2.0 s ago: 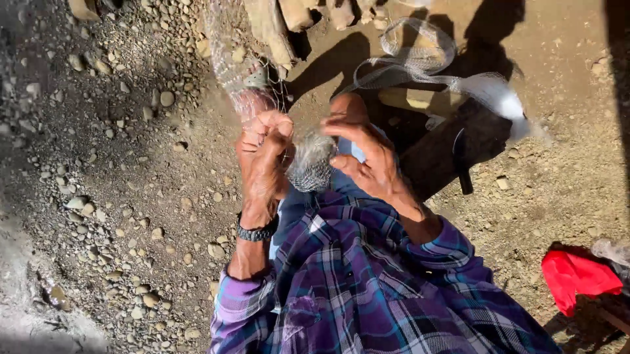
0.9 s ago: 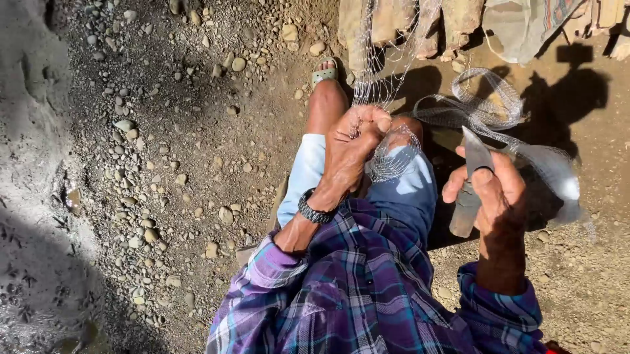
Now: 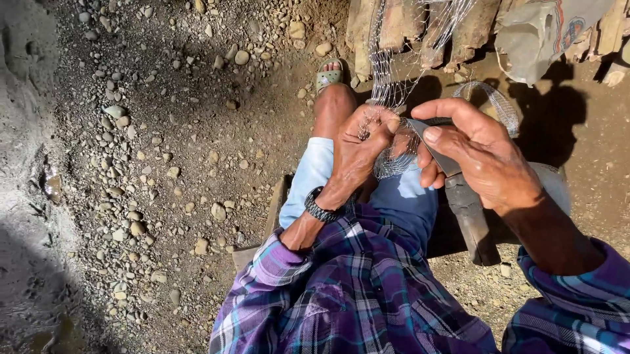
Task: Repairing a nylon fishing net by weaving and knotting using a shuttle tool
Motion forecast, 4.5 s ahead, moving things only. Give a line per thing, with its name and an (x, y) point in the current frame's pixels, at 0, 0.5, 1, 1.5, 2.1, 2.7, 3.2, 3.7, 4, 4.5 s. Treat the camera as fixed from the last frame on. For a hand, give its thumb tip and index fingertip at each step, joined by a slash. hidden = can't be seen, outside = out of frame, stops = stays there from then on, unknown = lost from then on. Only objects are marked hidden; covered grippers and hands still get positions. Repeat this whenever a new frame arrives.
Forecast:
white nylon fishing net: (388, 110) (390, 110) (390, 110) (393, 112) (400, 119) (404, 116) (408, 120) (416, 135) (407, 138) (406, 136)
knife with wrapped wooden handle: (457, 187) (454, 182) (452, 177) (454, 177) (460, 177) (462, 179) (447, 196) (421, 206) (427, 205) (454, 204)
left hand: (394, 122)/(396, 126) (396, 124)/(396, 121) (391, 125)/(398, 120) (391, 128)/(397, 121) (397, 131)/(402, 124) (407, 136)/(415, 139) (406, 132)/(415, 130) (427, 162)/(425, 147) (415, 154)/(414, 147) (413, 149)/(409, 146)
right hand: (428, 134)/(412, 115) (418, 129)/(400, 115) (418, 128)/(402, 115) (419, 126)/(403, 115) (423, 124)/(405, 115) (450, 136)/(452, 128) (424, 168)/(428, 159) (401, 176)/(408, 174) (434, 165)/(427, 153) (441, 154)/(424, 142)

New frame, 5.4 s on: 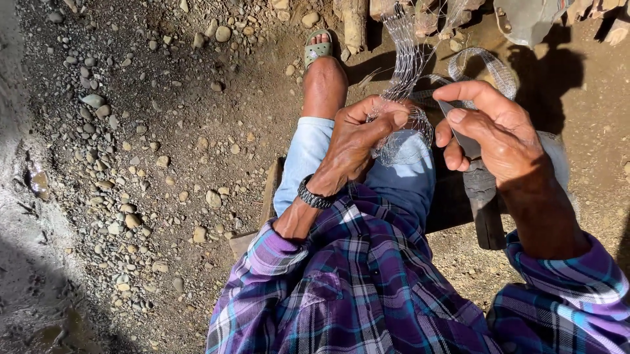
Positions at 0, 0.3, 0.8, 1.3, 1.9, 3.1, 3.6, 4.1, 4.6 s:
white nylon fishing net: (399, 98) (402, 98) (398, 98) (402, 99) (409, 106) (402, 105) stops
knife with wrapped wooden handle: (476, 172) (485, 173) (466, 175) (448, 146) (415, 181) (454, 179) (453, 177) (453, 175) (460, 175)
left hand: (403, 118)/(404, 112) (405, 119)/(409, 111) (402, 120)/(406, 117) (400, 125)/(405, 120) (414, 127)/(414, 119) (404, 119)/(404, 122) stops
right hand: (451, 114)/(437, 99) (461, 113)/(444, 96) (430, 122)/(412, 100) (433, 99)/(424, 82) (402, 143)/(406, 137) (421, 123)/(410, 111) (420, 122)/(409, 112) (423, 121)/(410, 113) (426, 120)/(417, 116)

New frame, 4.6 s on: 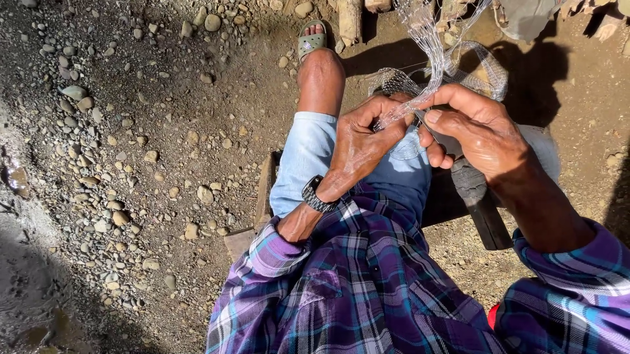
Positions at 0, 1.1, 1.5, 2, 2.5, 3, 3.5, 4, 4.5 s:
white nylon fishing net: (408, 105) (414, 108) (418, 98) (413, 103) (423, 112) (410, 130) stops
knife with wrapped wooden handle: (465, 175) (462, 175) (478, 152) (454, 170) (440, 197) (422, 207) (462, 214) (434, 270) (459, 213)
left hand: (409, 118)/(405, 119) (398, 124)/(401, 122) (414, 128)/(415, 126) (425, 128)/(427, 116) (406, 125)/(418, 130) (428, 161)/(424, 146) (415, 155)/(416, 158) (421, 159)/(420, 152) (419, 157)/(418, 150)
right hand: (431, 118)/(421, 114) (426, 117)/(418, 114) (466, 91)/(456, 68) (419, 149)/(429, 118) (423, 165)/(426, 158) (414, 172)/(417, 168) (511, 169)/(488, 159) (433, 247)/(418, 239) (438, 164)/(424, 139)

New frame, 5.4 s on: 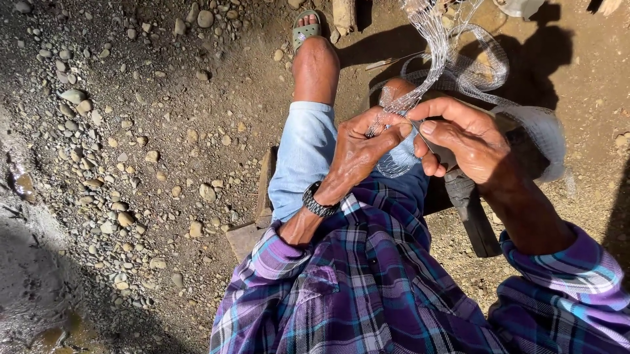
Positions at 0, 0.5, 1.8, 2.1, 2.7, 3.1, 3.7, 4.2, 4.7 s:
white nylon fishing net: (404, 105) (405, 106) (409, 105) (408, 111) (405, 116) (408, 117) (407, 119) (405, 119) (414, 119)
knife with wrapped wooden handle: (458, 182) (466, 180) (480, 172) (472, 190) (464, 185) (456, 189) (463, 192) (464, 190) (467, 189)
left hand: (410, 131)/(408, 124) (408, 128)/(409, 124) (412, 132)/(417, 128) (412, 135)/(415, 132) (413, 140)/(413, 136) (416, 146)/(415, 141) (412, 145)/(411, 139) (411, 144)/(411, 138) (412, 139)/(413, 140)
right hand: (425, 129)/(410, 115) (431, 124)/(414, 114) (462, 117)/(446, 107) (442, 140)/(423, 120) (453, 124)/(429, 126) (440, 155)/(430, 141) (431, 143)/(413, 130) (431, 141)/(413, 131) (434, 135)/(417, 132)

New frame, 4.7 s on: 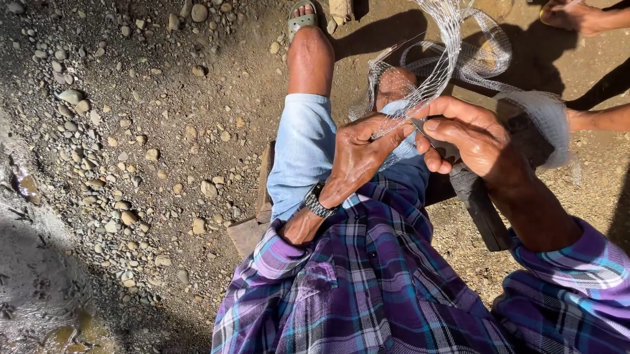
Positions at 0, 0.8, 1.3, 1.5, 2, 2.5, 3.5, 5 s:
white nylon fishing net: (408, 108) (414, 108) (404, 97) (408, 95) (401, 83) (400, 109) (391, 110) (381, 116)
knife with wrapped wooden handle: (465, 179) (461, 177) (481, 161) (459, 162) (459, 164) (440, 180) (470, 233) (445, 194)
left hand: (407, 129)/(408, 130) (395, 128)/(391, 142) (427, 131)/(428, 125) (428, 130)/(430, 118) (392, 89)/(406, 89) (400, 115)/(399, 122) (399, 132)/(401, 133) (388, 143)/(391, 140)
right hand: (429, 124)/(412, 122) (428, 123)/(410, 115) (466, 108)/(450, 92) (424, 140)/(422, 102) (436, 136)/(439, 130) (420, 150)/(425, 146) (478, 184)/(460, 182) (410, 150)/(394, 132)

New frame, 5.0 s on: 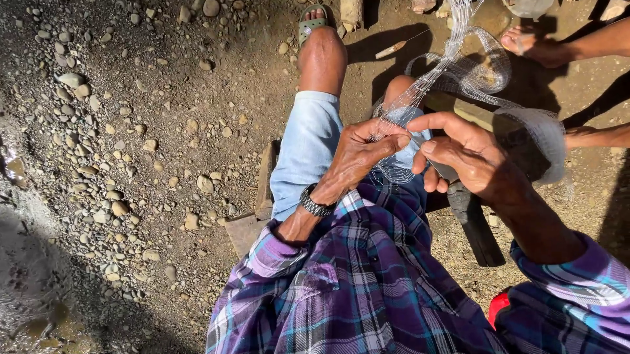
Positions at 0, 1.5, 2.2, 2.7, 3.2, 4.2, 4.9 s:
white nylon fishing net: (399, 113) (404, 111) (415, 114) (408, 104) (415, 98) (531, 41) outside
knife with wrapped wooden handle: (458, 194) (455, 187) (451, 180) (474, 167) (459, 179) (480, 194) hidden
left hand: (404, 141)/(407, 138) (410, 135)/(409, 129) (404, 132)/(410, 132) (421, 131)/(424, 125) (424, 102)/(428, 110) (511, 79)/(514, 65) outside
right hand: (426, 148)/(409, 130) (424, 140)/(411, 125) (427, 128)/(416, 116) (465, 125)/(458, 121) (446, 164)/(440, 129) (465, 176)/(464, 162) (504, 167)/(501, 166)

